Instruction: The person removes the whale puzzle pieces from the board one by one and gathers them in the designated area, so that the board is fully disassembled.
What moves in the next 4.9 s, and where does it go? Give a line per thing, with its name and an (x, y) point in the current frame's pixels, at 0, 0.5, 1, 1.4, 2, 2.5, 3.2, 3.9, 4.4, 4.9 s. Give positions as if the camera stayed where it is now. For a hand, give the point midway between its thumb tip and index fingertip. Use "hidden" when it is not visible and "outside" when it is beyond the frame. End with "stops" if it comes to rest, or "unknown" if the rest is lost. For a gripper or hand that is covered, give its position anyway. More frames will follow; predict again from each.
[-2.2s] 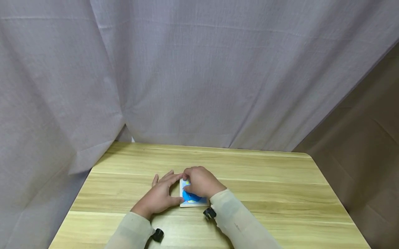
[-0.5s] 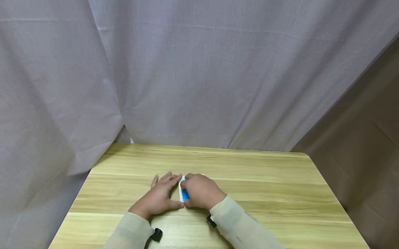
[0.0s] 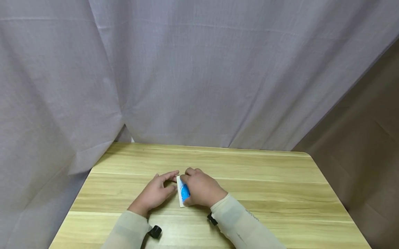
whale puzzle board: (188, 191) (188, 191) (188, 191) (189, 192) (188, 192) (188, 192) (187, 191) (190, 186) (195, 185) (196, 184)
left hand: (185, 177) (190, 181) (189, 178) (184, 171) (179, 175) (178, 175) (178, 174) (179, 170) (191, 181) (191, 186)
right hand: (188, 189) (189, 187) (188, 187) (188, 189) (187, 192) (186, 191) (187, 190) (194, 177) (201, 172) (200, 170)

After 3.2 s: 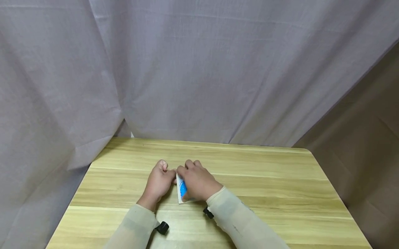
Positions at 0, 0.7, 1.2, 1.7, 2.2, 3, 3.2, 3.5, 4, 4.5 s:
whale puzzle board: (188, 187) (190, 182) (195, 181) stops
left hand: (178, 170) (179, 166) (191, 178) (191, 182) (194, 176) stops
right hand: (187, 186) (194, 173) (201, 168) (200, 167) (200, 168) (199, 168) (195, 165) (194, 167) (194, 171) (196, 173)

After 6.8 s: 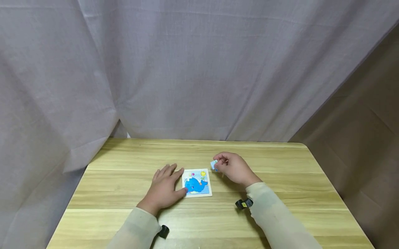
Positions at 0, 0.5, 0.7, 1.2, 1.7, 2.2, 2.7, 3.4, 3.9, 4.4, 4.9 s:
blue corner puzzle piece: (214, 165) (229, 165) stops
right hand: (221, 163) (235, 162) (235, 163) (236, 163) (214, 164) (198, 175) (199, 176) (198, 174) (201, 175) stops

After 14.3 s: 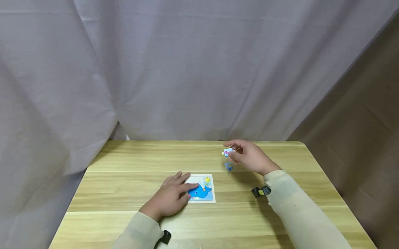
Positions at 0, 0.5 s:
puzzle piece with pink spot: (228, 152) (244, 155)
right hand: (232, 149) (253, 152)

